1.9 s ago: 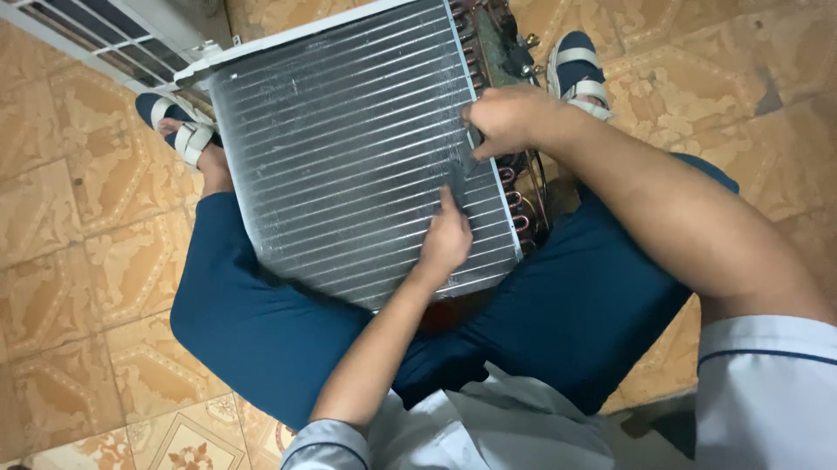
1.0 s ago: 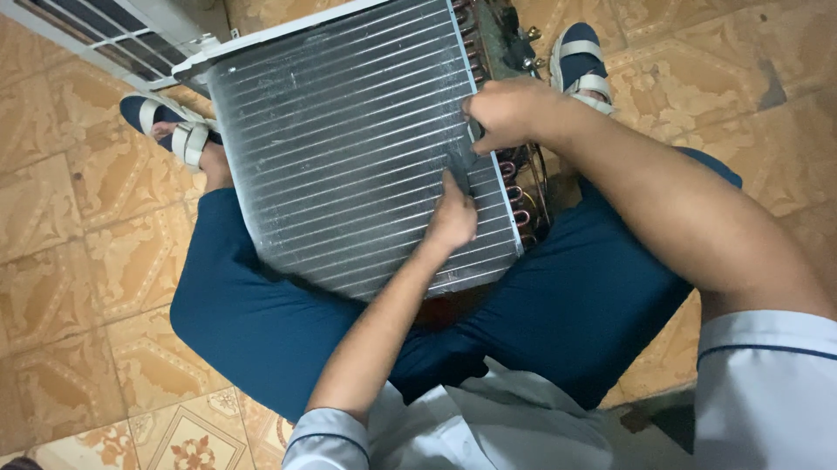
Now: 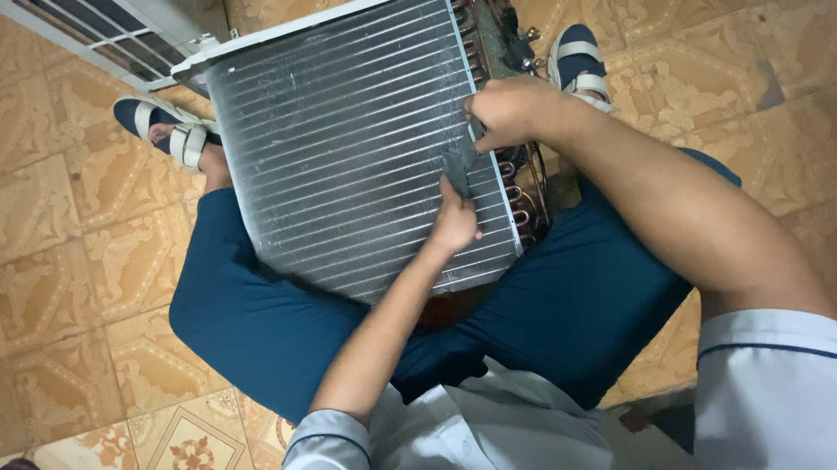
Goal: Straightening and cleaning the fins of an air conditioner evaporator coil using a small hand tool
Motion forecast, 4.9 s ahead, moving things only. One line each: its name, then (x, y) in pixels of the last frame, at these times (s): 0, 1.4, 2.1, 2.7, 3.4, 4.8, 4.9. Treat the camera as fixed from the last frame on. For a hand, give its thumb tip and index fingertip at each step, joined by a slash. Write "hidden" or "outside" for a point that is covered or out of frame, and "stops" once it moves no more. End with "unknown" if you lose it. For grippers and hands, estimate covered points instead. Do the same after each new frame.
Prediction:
short gray metal blade: (456, 175) (456, 172) (454, 171) (452, 166) (459, 162) (394, 191) (395, 191)
left hand: (464, 200)/(440, 173) (467, 201)/(441, 167) (457, 196)/(443, 159) (457, 191)/(441, 155) (463, 188)/(451, 154) (403, 220)/(398, 198) (405, 219)/(403, 198)

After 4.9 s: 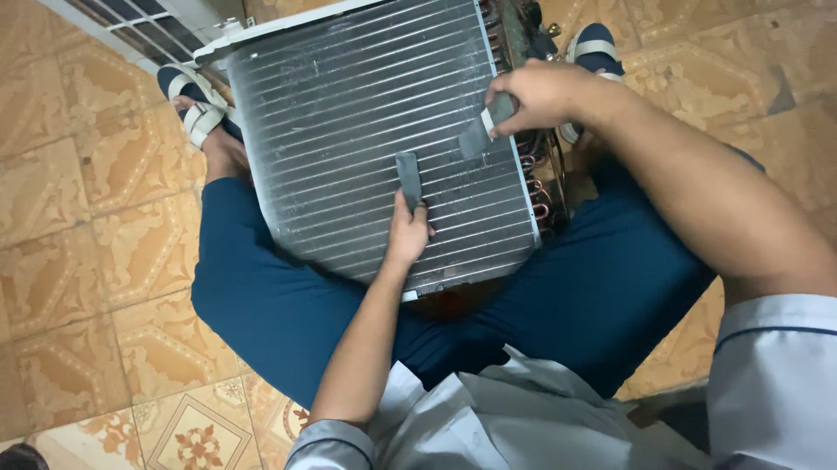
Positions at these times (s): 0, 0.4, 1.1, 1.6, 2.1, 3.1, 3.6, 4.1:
short gray metal blade: (409, 180) (410, 181) (410, 181) (412, 180) (411, 181) (420, 181) (472, 169) (473, 169)
gray metal blade with white band: (488, 121) (505, 124) (494, 130) (503, 127) stops
left hand: (418, 209)/(417, 188) (419, 209)/(414, 189) (420, 208)/(412, 186) (423, 208)/(414, 187) (422, 208)/(411, 185) (428, 212)/(419, 186) (470, 202)/(461, 175) (471, 198)/(465, 174)
right hand: (498, 136)/(496, 103) (523, 136)/(518, 112) (514, 141)/(508, 115) (521, 137)/(518, 113) (523, 130)/(521, 111) (515, 136)/(515, 103) (513, 144)/(508, 108) (511, 141)/(508, 107)

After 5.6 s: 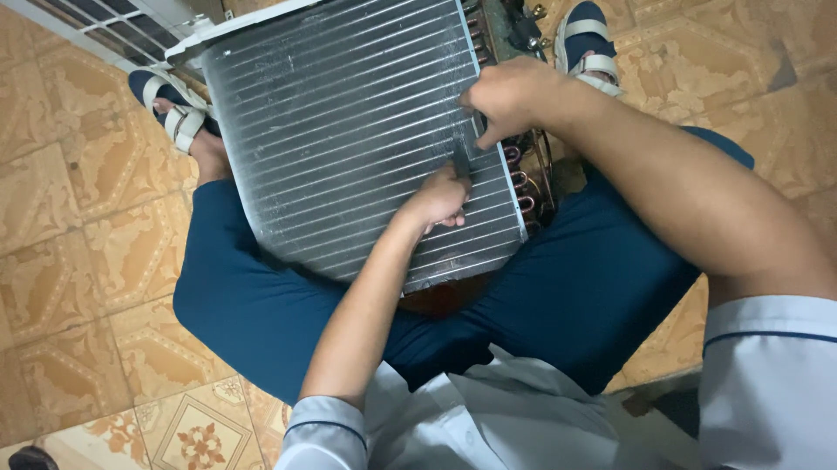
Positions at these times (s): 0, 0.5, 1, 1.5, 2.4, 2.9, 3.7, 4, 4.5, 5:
left hand: (461, 186)/(471, 179) (448, 187)/(454, 178) (448, 186)/(453, 170) (447, 185)/(453, 170) (445, 184)/(455, 170) (441, 184)/(453, 167) (441, 184)/(451, 167) (440, 183)/(452, 172) (442, 183)/(452, 175) (441, 189)/(454, 178)

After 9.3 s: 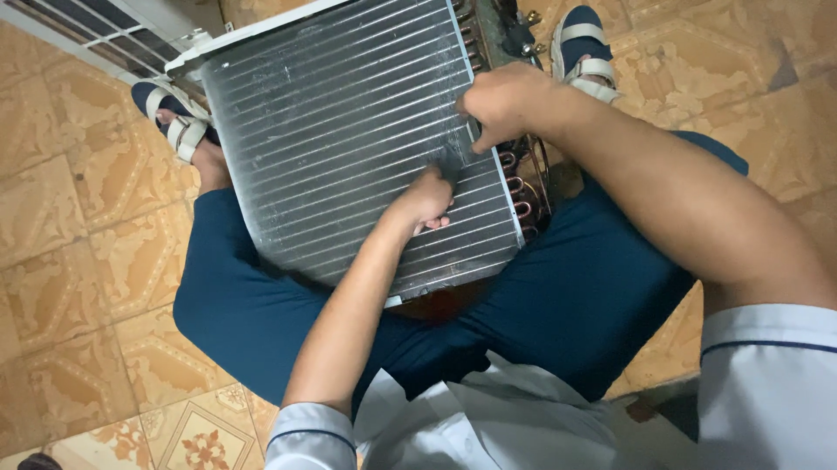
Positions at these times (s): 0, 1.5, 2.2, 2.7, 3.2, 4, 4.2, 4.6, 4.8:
short gray metal blade: (450, 166) (451, 164) (417, 178) (429, 177) stops
gray metal blade with white band: (472, 131) (473, 133) (502, 34) (487, 125) (483, 132) (486, 135) stops
left hand: (440, 190)/(449, 181) (439, 192)/(449, 182) (419, 202)/(423, 195) (421, 199)/(428, 187) (421, 196)/(428, 185) (421, 195)/(430, 190) (420, 196)/(431, 190) (424, 198)/(431, 189) (426, 208)/(423, 186)
right hand: (485, 147)/(479, 117) (487, 148)/(482, 116) (513, 47)/(531, 7) (496, 142)/(492, 106) (503, 144)/(505, 119) (492, 153)/(509, 125) (492, 155)/(494, 128) (495, 153)/(504, 128) (496, 149)/(509, 127)

